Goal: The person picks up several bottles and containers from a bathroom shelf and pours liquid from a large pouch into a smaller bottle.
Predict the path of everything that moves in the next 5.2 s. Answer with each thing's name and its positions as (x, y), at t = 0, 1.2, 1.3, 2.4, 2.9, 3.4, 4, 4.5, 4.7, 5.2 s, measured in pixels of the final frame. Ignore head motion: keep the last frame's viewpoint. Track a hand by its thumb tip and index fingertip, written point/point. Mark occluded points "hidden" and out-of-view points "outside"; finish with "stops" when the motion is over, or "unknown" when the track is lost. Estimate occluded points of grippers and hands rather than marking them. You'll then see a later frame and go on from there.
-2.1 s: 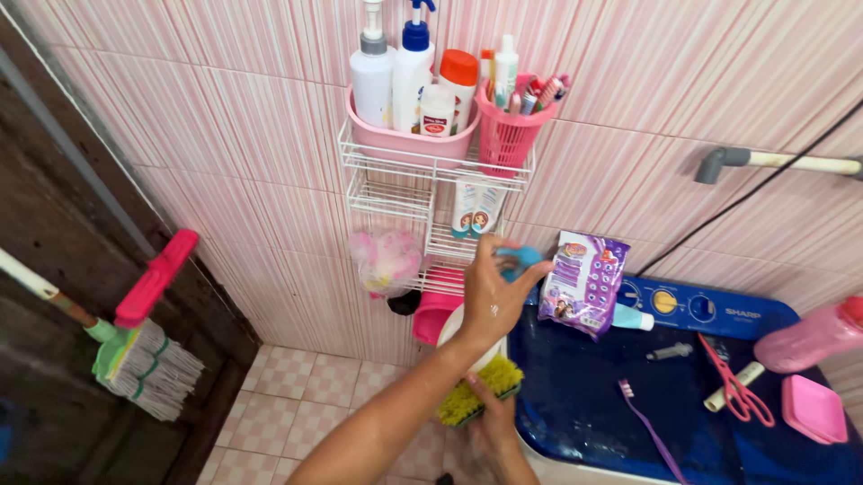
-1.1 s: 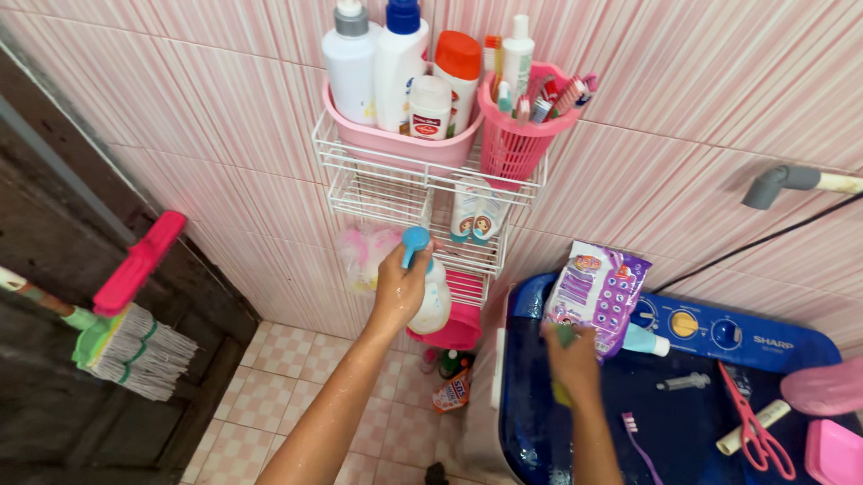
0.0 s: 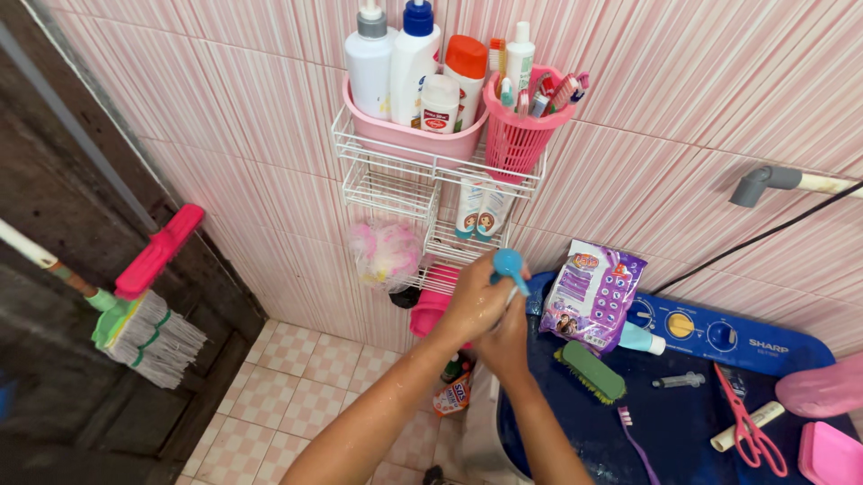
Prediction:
translucent bottle with light blue pump: (502, 296) (460, 315) (454, 319) (389, 229) (315, 190) (342, 251) (314, 73) outside outside outside
left hand: (516, 275)/(524, 271) (485, 285)/(481, 266) (481, 282)/(478, 263) (425, 288)/(409, 228) (365, 265)/(365, 210) (381, 310)/(390, 282) (456, 117)/(451, 77) (449, 112)/(443, 66) (448, 106)/(438, 68) (466, 108)/(442, 78)
right hand: (463, 313)/(503, 271) (452, 333)/(463, 297) (450, 334)/(460, 295) (397, 243)/(415, 192) (330, 227)/(369, 184) (343, 273)/(383, 234) (463, 163)/(519, 95) (454, 46)/outside (471, 32)/outside (490, 38)/outside

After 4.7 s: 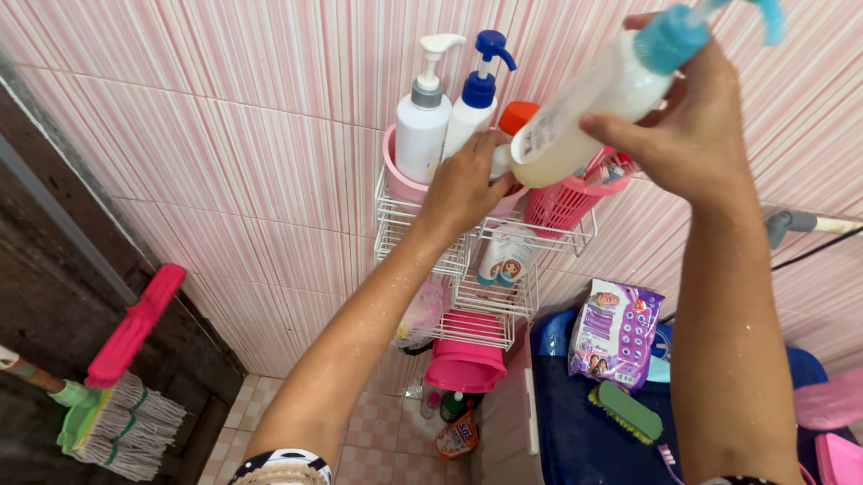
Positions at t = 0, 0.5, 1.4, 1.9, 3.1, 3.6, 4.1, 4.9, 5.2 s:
translucent bottle with light blue pump: (600, 100) (615, 106) (524, 110) (505, 140) stops
small white bottle with white cap: (502, 162) (508, 162) (466, 214) (478, 207) (471, 206) (471, 206) (470, 240) (484, 368) (486, 375)
white shampoo bottle with orange cap: (515, 124) (515, 124) (515, 124) (515, 124) (533, 142) (558, 107) (637, 132) (525, 293) (527, 303)
left hand: (517, 176)/(505, 140) (532, 176)/(508, 148) (494, 211)/(478, 177) (505, 192)/(480, 181) (499, 193)/(477, 187) (494, 193)/(474, 195) (504, 220)/(485, 212) (510, 337)/(515, 307) (509, 346)/(521, 315)
right hand: (587, 123)/(634, 30) (608, 130)/(655, 41) (510, 122)/(551, 26) (545, 148)/(579, 35) (530, 135)/(536, 106) (584, 35)/(585, 32) (657, 41)/(662, 26) (578, 225)/(630, 228) (580, 188)/(630, 175)

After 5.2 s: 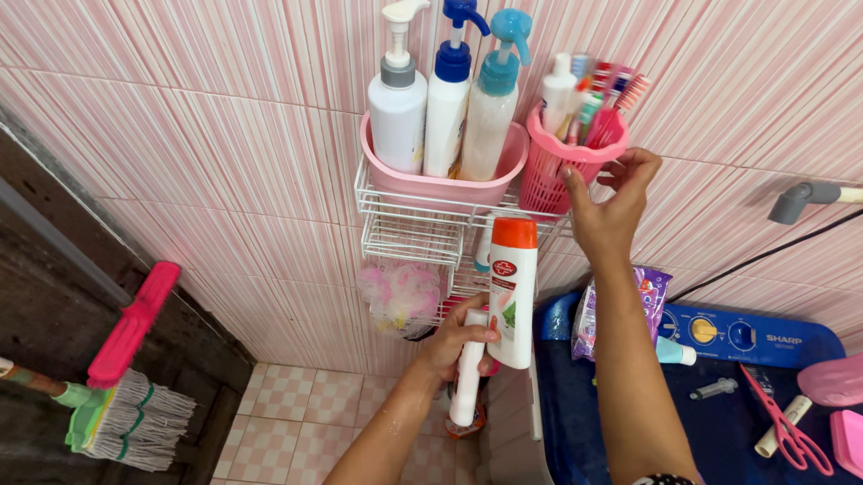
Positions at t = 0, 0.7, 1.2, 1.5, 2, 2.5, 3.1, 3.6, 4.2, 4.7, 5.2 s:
small white bottle with white cap: (469, 366) (459, 363) (447, 342) (431, 326) (429, 338) (449, 340) (456, 334) (508, 285) (505, 255) stops
white shampoo bottle with orange cap: (511, 292) (501, 286) (516, 331) (494, 271) (475, 243) stops
white cartoon tube with teal cap: (504, 249) (504, 249) (504, 249) (504, 249) (510, 262) (524, 277) (513, 250) (525, 246) stops
left hand: (492, 337)/(506, 304) (489, 327)/(489, 300) (421, 308)/(428, 312) (404, 303)/(393, 296) (412, 311)/(400, 303) (437, 310)/(425, 301) (456, 311)/(443, 298) (528, 294)/(509, 254) (478, 324)/(474, 317) (495, 312)/(491, 299) (484, 310)/(479, 287)
right hand: (567, 168)/(620, 152) (536, 276)/(554, 260) (508, 348)/(503, 328) (481, 282)/(491, 262) (479, 264)/(485, 261) (534, 299)/(561, 263) (529, 229)/(538, 215) (501, 317)/(500, 292) (497, 271)/(510, 247) (511, 276)/(516, 242) (517, 278)/(520, 255)

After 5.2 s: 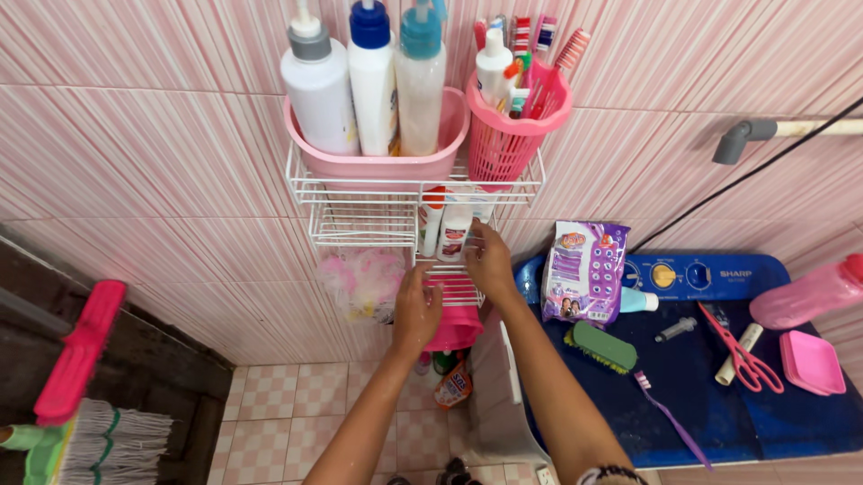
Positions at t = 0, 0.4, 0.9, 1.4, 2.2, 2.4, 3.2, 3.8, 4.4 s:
light blue tube with white cap: (636, 300) (636, 300) (636, 300) (636, 300) (633, 293) (631, 293) (518, 223) (476, 220) (476, 220)
left hand: (439, 286)/(431, 263) (373, 211)/(370, 195) (369, 149)/(368, 148) (462, 301)/(464, 291) (572, 332)/(576, 319) (550, 316)/(553, 304) (488, 328)/(490, 318) (468, 342)/(469, 333) (575, 328)/(579, 318)
right hand: (470, 248)/(471, 224) (449, 181)/(455, 168) (526, 240)/(528, 235) (513, 306)/(510, 302) (629, 304)/(632, 288) (628, 305)/(637, 285) (518, 229)/(514, 229) (538, 271)/(549, 256) (756, 356)/(780, 354)

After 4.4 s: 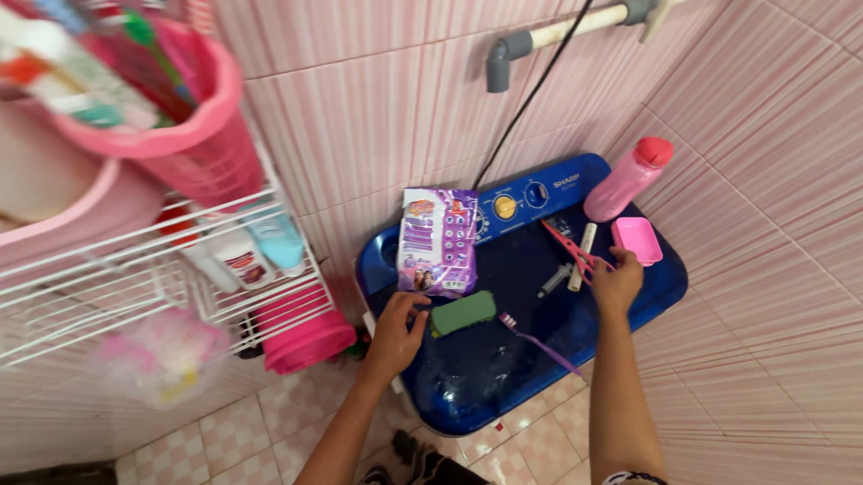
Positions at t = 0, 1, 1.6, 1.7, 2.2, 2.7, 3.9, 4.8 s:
pink soap box lid: (638, 240) (650, 258) (503, 271) (496, 278) (419, 307) (198, 427) (83, 351) (91, 299)
pink soap tray with orange soap pieces: hidden (618, 252) (618, 252) (614, 257) (563, 228) (73, 341) outside hidden
left hand: (425, 314)/(426, 301) (473, 302)/(478, 292) (497, 281)/(492, 260) (489, 288)/(482, 263) (404, 323)/(406, 298) (171, 459)/(168, 433) outside (165, 361)/(154, 349)
right hand: (598, 258)/(615, 250) (648, 276)/(648, 270) (605, 253)/(611, 248) (622, 285)/(632, 277) (575, 244)/(584, 237) (142, 304)/(132, 298) (96, 359)/(56, 360) (410, 333)/(399, 327)

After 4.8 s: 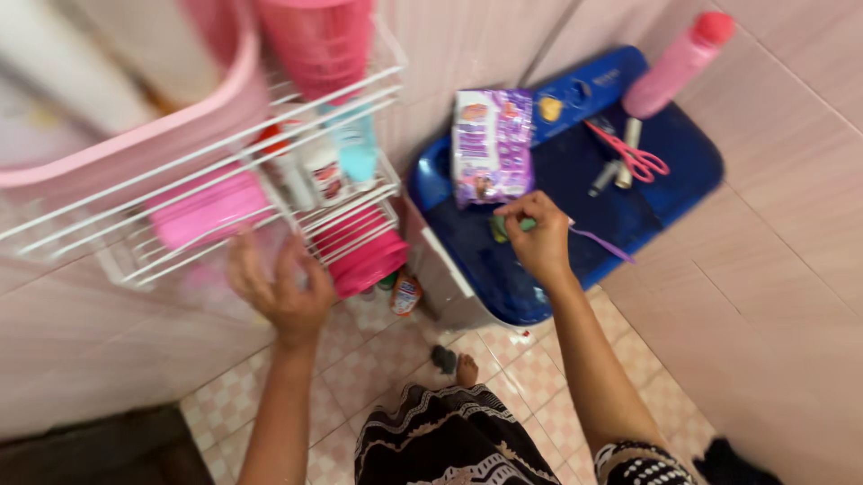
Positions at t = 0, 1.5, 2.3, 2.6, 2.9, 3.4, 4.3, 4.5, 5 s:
slim cream tube: (628, 152) (633, 146) (392, 227) (375, 224) (358, 221) (332, 217) (332, 217) (332, 217) hidden
purple toothbrush: (597, 240) (597, 240) (597, 240) (597, 240) (597, 240) (580, 226) (619, 66) outside outside
small clear syringe: (605, 176) (605, 176) (605, 176) (605, 176) (605, 176) (605, 176) (529, 9) outside hidden
left hand: (297, 245)/(291, 230) (578, 221)/(583, 191) (393, 267)/(376, 253) (314, 274)/(291, 263) (352, 262)/(338, 242) (538, 229)/(543, 207) (517, 200)/(518, 177) (449, 172)/(444, 146) (333, 178)/(315, 145)
right hand: (508, 213)/(499, 208) (624, 145)/(651, 132) (417, 245)/(395, 222) (339, 216)/(327, 209) (355, 207)/(352, 202) (582, 215)/(581, 198) (595, 61)/(601, 55) outside outside

